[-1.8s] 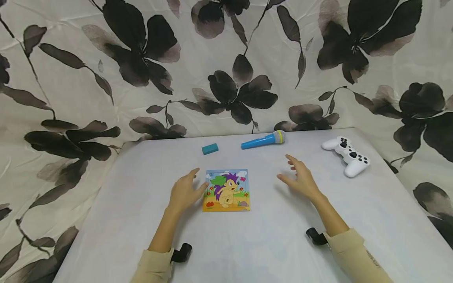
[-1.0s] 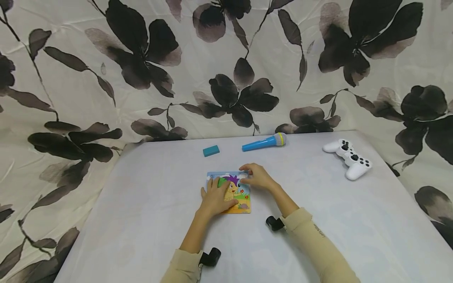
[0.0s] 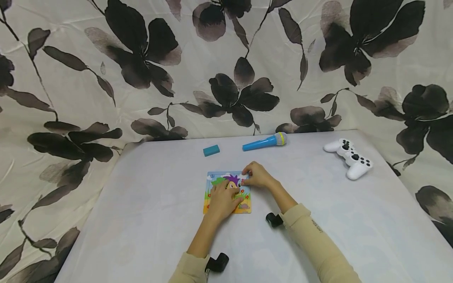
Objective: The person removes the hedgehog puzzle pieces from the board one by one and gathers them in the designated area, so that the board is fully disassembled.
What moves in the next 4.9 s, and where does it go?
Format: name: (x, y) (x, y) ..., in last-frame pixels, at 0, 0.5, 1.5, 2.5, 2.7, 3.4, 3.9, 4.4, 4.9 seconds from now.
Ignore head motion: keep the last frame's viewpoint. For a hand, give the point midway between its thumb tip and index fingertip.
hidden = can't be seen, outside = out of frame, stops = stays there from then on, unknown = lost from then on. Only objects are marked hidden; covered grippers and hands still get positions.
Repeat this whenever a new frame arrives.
puzzle piece with pink butterfly: (242, 178) (242, 179) (243, 176) (300, 168) stops
right hand: (236, 179) (236, 179) (239, 171) (294, 161) (296, 162) (297, 163) (285, 159) (238, 167) (223, 178)

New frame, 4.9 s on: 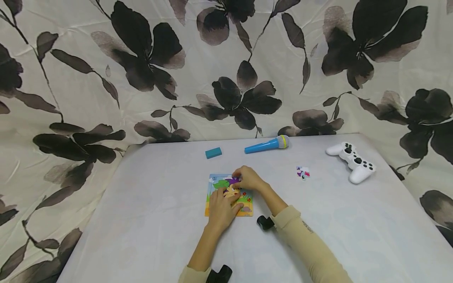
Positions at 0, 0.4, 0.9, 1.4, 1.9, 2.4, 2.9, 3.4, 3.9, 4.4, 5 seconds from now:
puzzle piece with purple spikes and green leaves: (230, 181) (230, 181) (230, 181) (230, 182) (231, 182) (230, 182) (258, 171) (284, 168) stops
right hand: (225, 181) (226, 181) (226, 180) (226, 176) (226, 177) (227, 176) (254, 166) (280, 162) (277, 166) (275, 169) (276, 169)

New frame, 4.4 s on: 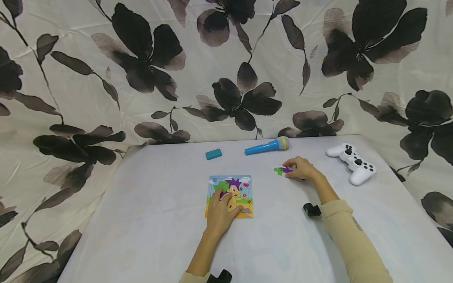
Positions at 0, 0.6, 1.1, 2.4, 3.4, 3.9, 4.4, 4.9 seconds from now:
right hand: (275, 170) (276, 170) (279, 169) (291, 172) (289, 167) (257, 165) (224, 174) (215, 183)

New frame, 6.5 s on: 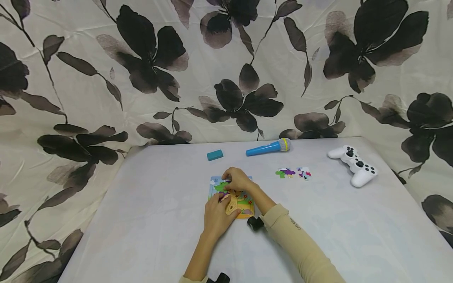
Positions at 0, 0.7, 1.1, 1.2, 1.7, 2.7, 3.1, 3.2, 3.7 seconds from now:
puzzle piece with blue sky and green treetop: (217, 184) (219, 184) (226, 175) (232, 173) (262, 172) (265, 174) (265, 175) (265, 175) hidden
right hand: (217, 183) (216, 179) (225, 172) (230, 169) (257, 166) (260, 169) (261, 169) (260, 169) (246, 174)

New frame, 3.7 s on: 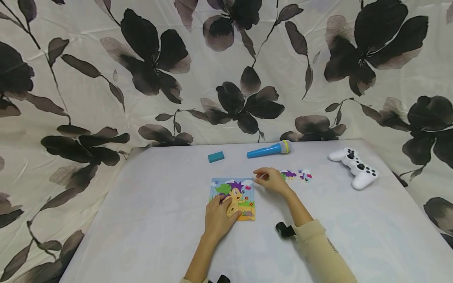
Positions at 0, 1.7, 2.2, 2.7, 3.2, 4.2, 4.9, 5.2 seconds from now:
puzzle piece with hedgehog snout and red flower: (246, 199) (246, 199) (246, 198) (246, 198) (246, 197) (246, 197) (246, 195) (254, 193)
right hand: (248, 176) (237, 197) (237, 198) (237, 197) (239, 193) (238, 195) (240, 190) (251, 187)

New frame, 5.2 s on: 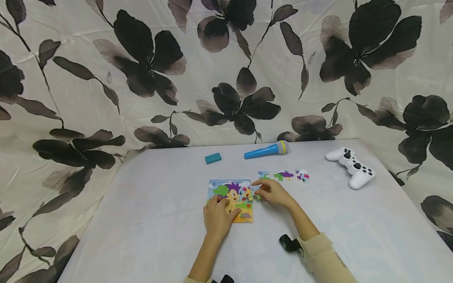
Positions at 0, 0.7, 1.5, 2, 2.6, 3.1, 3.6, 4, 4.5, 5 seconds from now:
puzzle piece with hedgehog snout and red flower: (251, 194) (302, 190) stops
left hand: (228, 204) (228, 204) (228, 204) (228, 204) (228, 204) (227, 207) (227, 211) (227, 215) stops
right hand: (248, 188) (296, 184) (301, 185) (302, 185) (297, 180) (262, 182) (227, 189) (222, 196) stops

